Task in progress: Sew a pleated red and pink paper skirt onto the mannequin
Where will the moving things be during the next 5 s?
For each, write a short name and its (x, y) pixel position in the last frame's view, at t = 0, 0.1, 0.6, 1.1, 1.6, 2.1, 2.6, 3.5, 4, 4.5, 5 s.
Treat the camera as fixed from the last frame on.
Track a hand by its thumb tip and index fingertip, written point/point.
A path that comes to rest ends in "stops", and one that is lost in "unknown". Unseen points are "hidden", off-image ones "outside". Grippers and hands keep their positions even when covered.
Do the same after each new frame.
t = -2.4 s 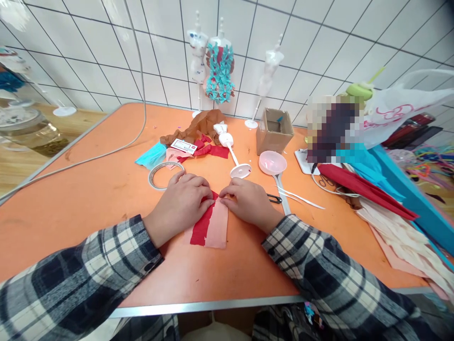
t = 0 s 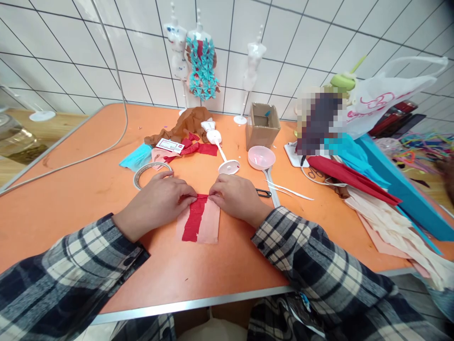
pink paper with red stripe: (199, 220) (199, 220) (199, 220) (200, 220) (197, 210) (192, 221) (197, 224) (194, 228) (194, 227) (197, 227) (197, 223)
left hand: (194, 197)/(195, 200) (194, 198)/(195, 200) (191, 199)/(193, 201) (181, 200)/(180, 204) (190, 195)/(187, 176) (198, 198)/(197, 198) (202, 200)/(200, 201) (205, 200)/(202, 202) (202, 195)/(199, 198) (200, 194)/(198, 196) (201, 191)/(199, 194)
right hand: (211, 195)/(212, 196) (211, 195)/(212, 195) (214, 196)/(217, 195) (214, 197)/(214, 188) (210, 194)/(214, 194) (204, 201)/(203, 189) (208, 198)/(203, 191) (204, 200)/(203, 196) (201, 201)/(205, 192) (204, 200)/(205, 198) (206, 196)/(205, 196)

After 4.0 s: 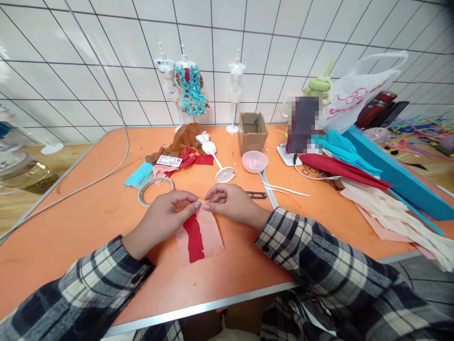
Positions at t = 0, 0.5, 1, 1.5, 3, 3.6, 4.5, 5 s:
left hand: (202, 203)/(200, 207) (200, 202)/(199, 204) (201, 199)/(199, 203) (199, 198)/(199, 199) (203, 203)/(202, 206) (204, 202)/(204, 210) (203, 212)/(203, 213) (205, 212)/(203, 212)
right hand: (202, 209)/(205, 201) (205, 207)/(206, 205) (206, 204)/(205, 203) (206, 204)/(207, 204) (203, 204)/(207, 205) (206, 204)/(203, 202) (217, 206)/(214, 208) (217, 208)/(216, 211)

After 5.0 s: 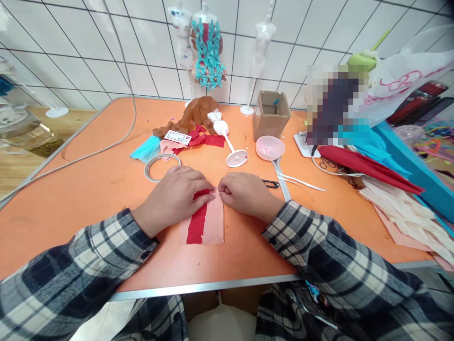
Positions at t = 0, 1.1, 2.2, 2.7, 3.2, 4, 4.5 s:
pink paper with red stripe: (203, 219) (200, 218) (198, 211) stops
left hand: (212, 194)/(210, 194) (210, 193)/(210, 195) (187, 189)/(186, 194) (184, 189)/(183, 194) (190, 192)/(194, 177) (210, 190)/(206, 188) (211, 190)/(206, 192)
right hand: (224, 191)/(223, 195) (221, 192)/(219, 194) (225, 191)/(221, 195) (224, 188)/(222, 188) (222, 189)/(221, 191) (208, 191)/(208, 190) (209, 194)/(216, 196)

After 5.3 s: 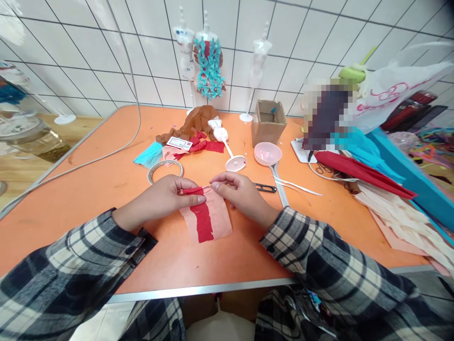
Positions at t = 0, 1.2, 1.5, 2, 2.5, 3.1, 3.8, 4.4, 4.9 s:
pink paper with red stripe: (206, 214) (212, 209) (215, 210) (212, 209) (213, 227) (215, 227) (216, 226) (214, 221) (214, 220)
left hand: (208, 199)/(196, 206) (206, 192)/(204, 181) (210, 200)/(208, 186) (208, 203)/(196, 203) (204, 195)/(206, 197) (207, 199)/(208, 203) (203, 196)/(202, 201) (206, 200)/(204, 204) (205, 201)/(205, 205)
right hand: (210, 186)/(212, 187) (209, 189)/(213, 189) (210, 188)/(212, 186) (213, 183)/(217, 186) (224, 185)/(224, 183) (226, 200)/(228, 200) (229, 199)/(231, 201) (227, 195)/(227, 195) (228, 198)/(227, 199)

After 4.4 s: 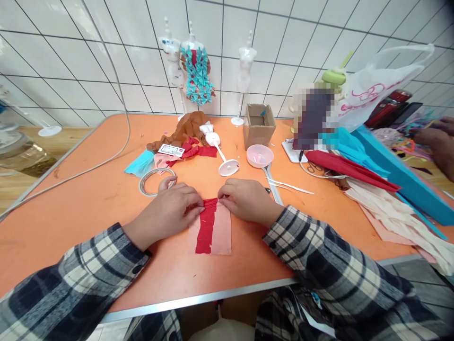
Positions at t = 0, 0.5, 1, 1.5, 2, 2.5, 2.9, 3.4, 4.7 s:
pink paper with red stripe: (210, 227) (210, 226) (208, 222) (206, 222) (202, 212) (203, 213) (204, 215) stops
left hand: (201, 206)/(200, 211) (200, 207)/(200, 211) (195, 204)/(193, 207) (194, 204)/(195, 207) (189, 196)/(190, 196) (203, 203)/(204, 204) (202, 202)/(205, 202) (201, 200)/(201, 203) (199, 203)/(199, 205)
right hand: (222, 199)/(222, 200) (223, 203)/(223, 204) (224, 201)/(222, 200) (226, 197)/(224, 198) (226, 193)/(222, 193) (220, 196)/(219, 197) (221, 194)/(219, 195) (222, 194)/(222, 198) (235, 184)/(234, 188)

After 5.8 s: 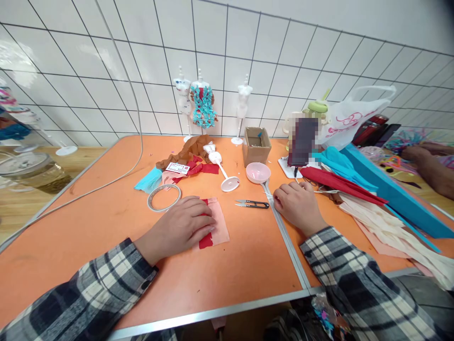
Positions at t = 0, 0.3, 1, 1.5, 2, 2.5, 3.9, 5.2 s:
short white tape strip: (285, 196) (236, 206) (225, 215) (221, 224) (276, 196) (277, 197) (286, 205) (286, 205)
small white tape piece: hidden hidden hidden hidden (204, 196) (208, 206) (217, 214) (221, 217)
left hand: (212, 225)/(215, 226) (213, 213)/(219, 217) (213, 220)/(213, 226) (217, 222)/(219, 231) (205, 203)/(209, 196) (211, 209)/(213, 209) (218, 217)/(221, 220) (220, 223)/(227, 222)
right hand: (279, 194)/(277, 198) (240, 208)/(232, 214) (218, 219)/(217, 217) (219, 226)/(217, 226) (271, 197)/(271, 199) (274, 200)/(272, 195) (221, 215)/(220, 217) (224, 218)/(224, 220)

